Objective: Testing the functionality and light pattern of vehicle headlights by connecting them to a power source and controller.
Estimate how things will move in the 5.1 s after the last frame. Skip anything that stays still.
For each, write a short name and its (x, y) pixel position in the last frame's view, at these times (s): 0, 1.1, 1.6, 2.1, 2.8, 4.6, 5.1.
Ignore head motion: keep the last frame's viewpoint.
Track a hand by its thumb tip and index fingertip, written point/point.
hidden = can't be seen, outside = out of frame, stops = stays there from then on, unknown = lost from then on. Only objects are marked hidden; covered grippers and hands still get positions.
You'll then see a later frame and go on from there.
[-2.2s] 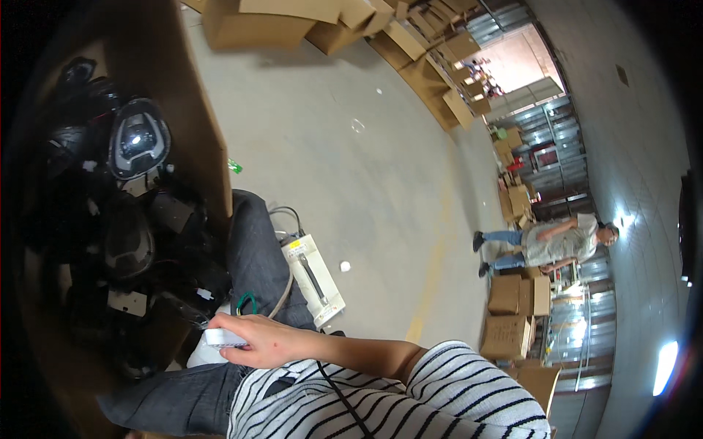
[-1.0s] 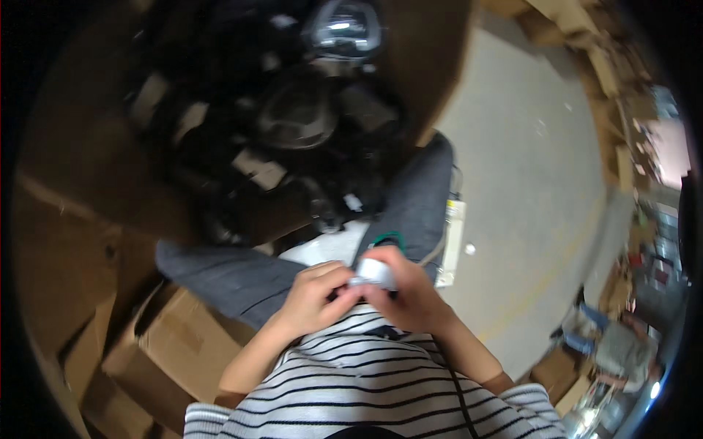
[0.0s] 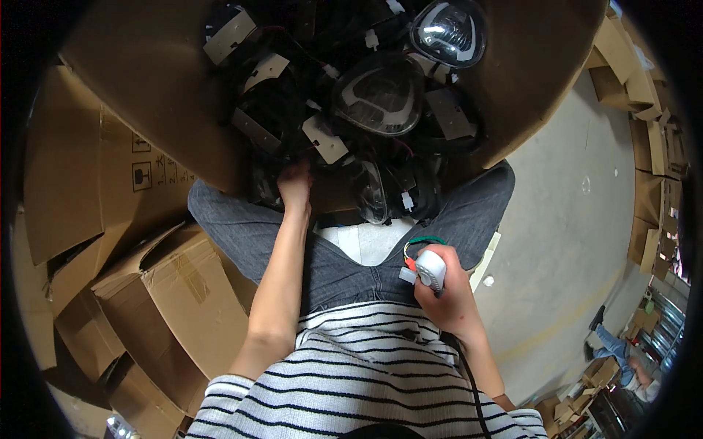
white handheld controller with wires: (431, 270) (469, 270) (484, 259) (485, 261) (472, 268) (420, 255) (399, 263)
black headlight with clear lens: (369, 190) (359, 207) (357, 209) (360, 208) (355, 206) (346, 211) (353, 207)
black headlight with clear lens: (324, 140) (324, 140) (324, 140) (324, 140) (324, 140) (324, 140) (325, 163)
left hand: (303, 163)/(304, 167) (382, 248)/(393, 233) (393, 254)/(403, 242) (390, 255)/(399, 245) (389, 271)/(397, 261) (285, 158)/(283, 149) (289, 194)/(295, 179)
right hand: (420, 280)/(426, 254) (442, 288)/(452, 254) (456, 284)/(467, 246) (462, 284)/(468, 249) (452, 285)/(460, 254) (422, 275)/(428, 240) (402, 285)/(407, 246)

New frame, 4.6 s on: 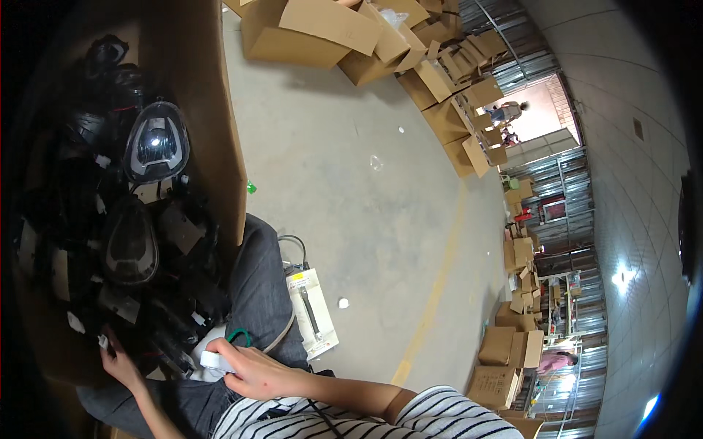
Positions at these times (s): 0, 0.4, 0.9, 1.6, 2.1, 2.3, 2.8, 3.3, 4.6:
white handheld controller with wires: (216, 361) (212, 375) (241, 365) (238, 375) (250, 377) (247, 369) (251, 350) (258, 345) (255, 351)
black headlight with clear lens: (174, 349) (166, 349) (153, 348) (165, 353) (159, 351) (160, 351) hidden hidden (127, 351)
black headlight with clear lens: (121, 305) (127, 328) (140, 361) (149, 369) (146, 368) (145, 367) (138, 383) (182, 370) (155, 325)
left hand: (110, 335)/(105, 327) (120, 370)/(115, 357) (210, 400)/(203, 396) (216, 419)/(217, 418) (223, 419)/(230, 412) (226, 416)/(233, 407) (124, 435)/(135, 416) (171, 321)/(170, 309) (190, 385)/(186, 364)
right hand: (231, 374)/(214, 347) (228, 388)/(207, 359) (245, 389)/(217, 362) (247, 401)/(215, 372) (255, 399)/(228, 372) (253, 389)/(230, 363) (249, 361)/(236, 346) (259, 349)/(246, 340) (252, 373)/(232, 345)

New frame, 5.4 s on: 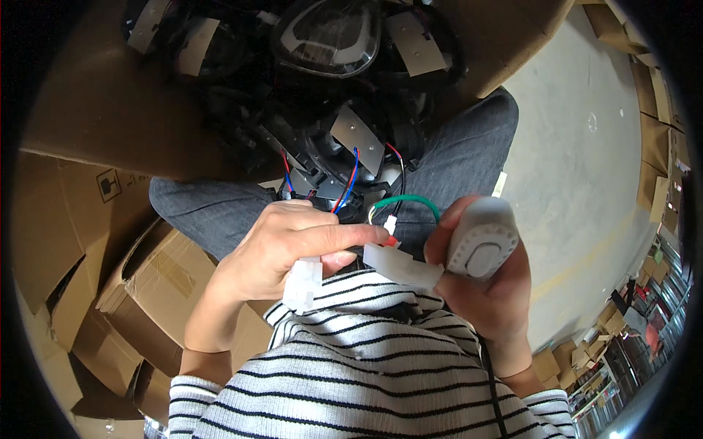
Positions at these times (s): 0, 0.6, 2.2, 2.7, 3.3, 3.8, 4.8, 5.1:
white handheld controller with wires: (481, 238) (473, 244) (507, 244) (490, 270) (460, 296) (463, 280) (537, 239) (540, 238)
black headlight with clear lens: (280, 154) (282, 147) (331, 183) (308, 209) (323, 213) (318, 208) (318, 217) (377, 210)
black headlight with clear lens: (354, 143) (347, 141) (325, 118) (321, 149) (325, 148) (328, 147) (313, 129) (368, 149)
black headlight with clear lens: hidden hidden (400, 131) (408, 187) (408, 189) (406, 183) (438, 182) (443, 138)
left hand: (355, 262)/(381, 236) (364, 274)/(385, 245) (309, 152)/(325, 134) (368, 307)/(368, 286) (358, 323)/(364, 302) (368, 313)/(375, 299) (261, 296)/(319, 302) (416, 10)/(428, 16)
right hand: (442, 288)/(449, 219) (454, 271)/(456, 219) (491, 256)/(491, 225) (453, 297)/(460, 237) (443, 324)/(440, 279) (447, 303)/(446, 257) (547, 248)/(517, 218) (544, 244)/(522, 218)

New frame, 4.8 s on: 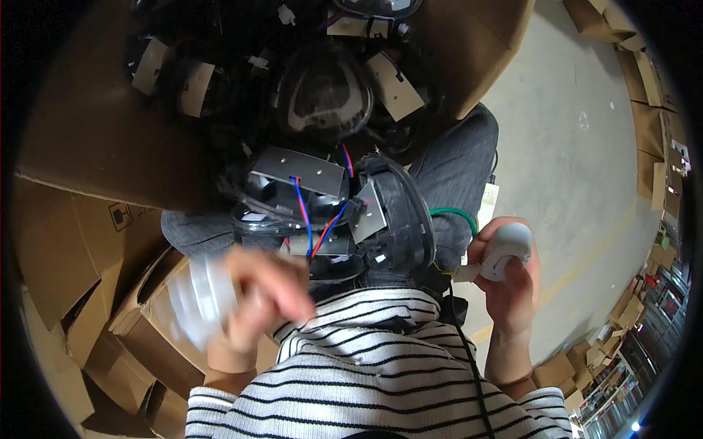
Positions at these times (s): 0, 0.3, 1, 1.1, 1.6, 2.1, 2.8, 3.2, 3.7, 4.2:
white handheld controller with wires: (505, 250) (511, 249) (510, 251) (506, 248) (444, 224) (418, 255) (422, 250) (423, 251) (435, 259) (470, 266)
black headlight with clear lens: (302, 248) (362, 236) (348, 213) (343, 214) (313, 200) (309, 206) (311, 214) (312, 217) (299, 198) (268, 225)
black headlight with clear lens: (294, 184) (350, 185) (354, 161) (352, 166) (333, 175) (326, 184) hidden hidden hidden (327, 178)
black headlight with clear lens: (387, 217) (416, 168) (408, 177) (396, 179) (400, 157) (397, 170) (375, 202) (382, 195) (384, 196) (392, 160)
black headlight with clear lens: (395, 88) (395, 88) (393, 84) (385, 82) (375, 33) stops
left hand: (264, 304)/(307, 310) (382, 54)/(395, 55) (380, 69)/(373, 81) (365, 72)/(361, 84) (400, 231)/(395, 222) (380, 252)/(388, 243) (337, 122)/(350, 121) (372, 84)/(378, 94) (349, 76)/(357, 70) (352, 270)/(357, 250)
right hand: (513, 257)/(488, 233) (513, 254)/(493, 232) (512, 256)/(493, 235) (508, 255)/(488, 232) (442, 231)/(424, 194) (408, 263)/(398, 224) (409, 262)/(399, 226) (411, 266)/(401, 238) (423, 279)/(420, 241) (445, 286)/(453, 248)

